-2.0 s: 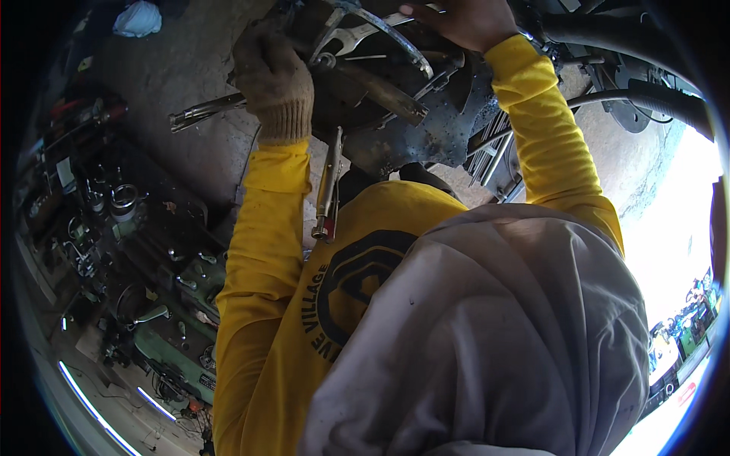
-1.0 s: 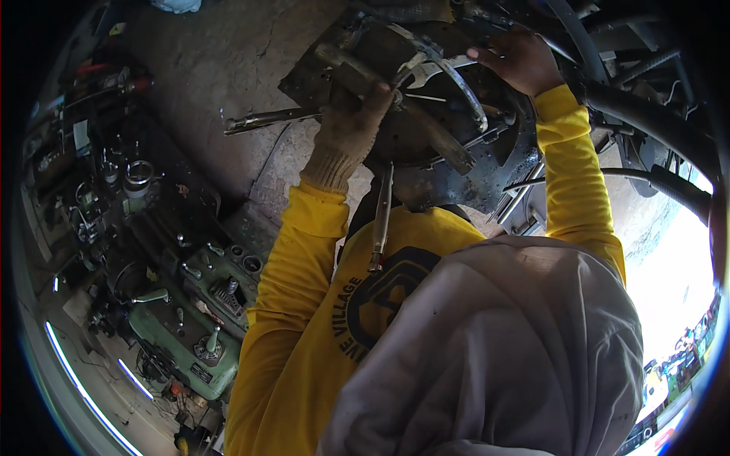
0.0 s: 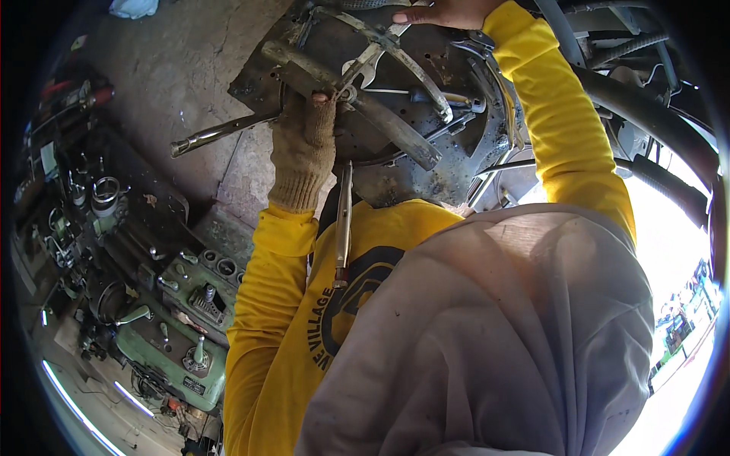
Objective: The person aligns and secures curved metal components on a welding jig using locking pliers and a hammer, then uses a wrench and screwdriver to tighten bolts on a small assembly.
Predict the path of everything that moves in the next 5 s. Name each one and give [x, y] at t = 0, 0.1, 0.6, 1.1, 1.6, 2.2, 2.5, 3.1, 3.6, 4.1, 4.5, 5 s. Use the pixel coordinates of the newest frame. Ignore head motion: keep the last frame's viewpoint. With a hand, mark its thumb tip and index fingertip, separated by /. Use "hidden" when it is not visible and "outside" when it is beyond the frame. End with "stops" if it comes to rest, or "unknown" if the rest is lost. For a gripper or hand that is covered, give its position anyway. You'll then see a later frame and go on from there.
silver open-end wrench: [382, 46] [380, 45] [409, 28] [423, 30] [400, 47] [381, 33] [354, 34] [360, 40] [394, 64] [393, 73] [409, 45] [403, 29]
left hand: [329, 100]/[319, 78] [329, 98]/[320, 76] [359, 98]/[338, 90] [364, 96]/[360, 71] [372, 127]/[332, 77] [375, 118]/[331, 72] [369, 125]/[340, 83] [354, 99]/[321, 87] [352, 91]/[311, 72] [340, 93]/[339, 75] [350, 95]/[331, 78] [344, 111]/[310, 82]
right hand: [404, 18]/[429, 5] [400, 17]/[425, 4] [446, 27]/[466, 24] [478, 56]/[493, 56] [443, 29]/[446, 14] [398, 19]/outside [365, 23]/outside [374, 25]/outside [424, 63]/[445, 43] [423, 65]/[431, 35] [438, 39]/[455, 22] [445, 38]/[449, 20]

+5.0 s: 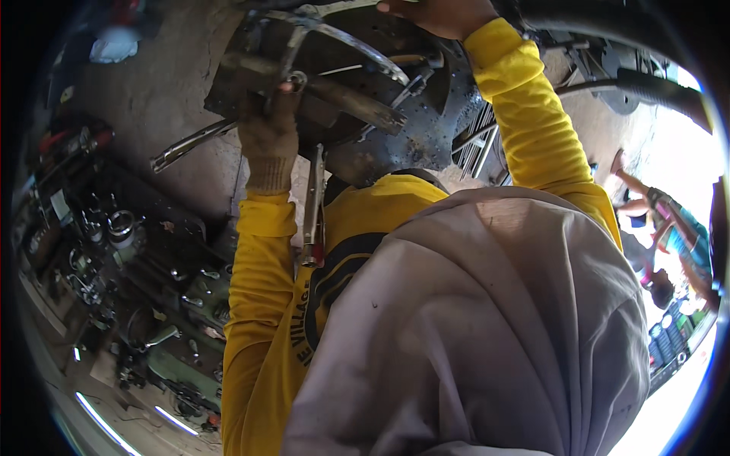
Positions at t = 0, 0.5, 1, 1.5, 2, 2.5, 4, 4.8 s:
silver open-end wrench: [342, 7] [375, 17] [373, 19] [371, 22] [373, 20] [379, 21] [389, 24] [384, 33]
left hand: [308, 98]/[270, 79] [259, 76]/[240, 86] [249, 80]/[242, 86] [226, 101]/[218, 89] [247, 84]/[243, 87] [243, 98]/[239, 92] [245, 128]/[230, 96] [266, 128]/[245, 114]
right hand: [383, 3]/outside [421, 34]/[420, 26] [412, 33]/[410, 19] [403, 27]/[398, 18] [408, 32]/[409, 19] [423, 37]/[418, 21] [429, 41]/[425, 26] [442, 49]/[437, 37]

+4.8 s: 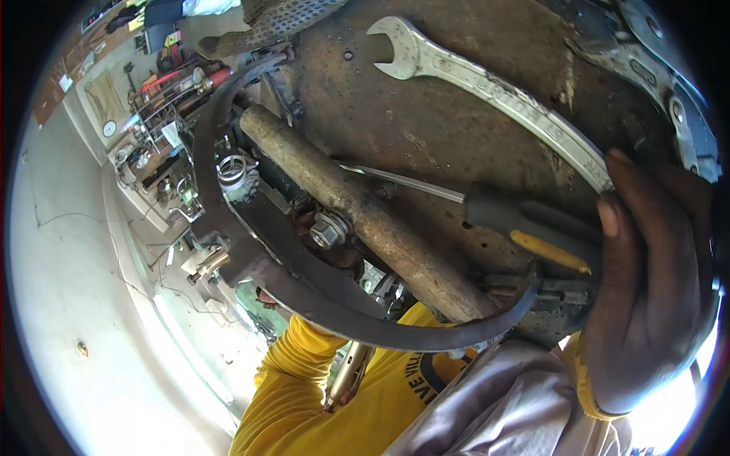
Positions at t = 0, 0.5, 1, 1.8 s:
silver open-end wrench: [508, 99] [504, 98] [498, 103] [507, 74]
left hand: [299, 256]/[288, 202] [303, 258]/[296, 217] [307, 253]/[302, 222] [328, 226]/[322, 213]
right hand: [621, 197]/[623, 159] [624, 212]/[626, 176] [623, 211]/[623, 176] [629, 167]/[623, 132]

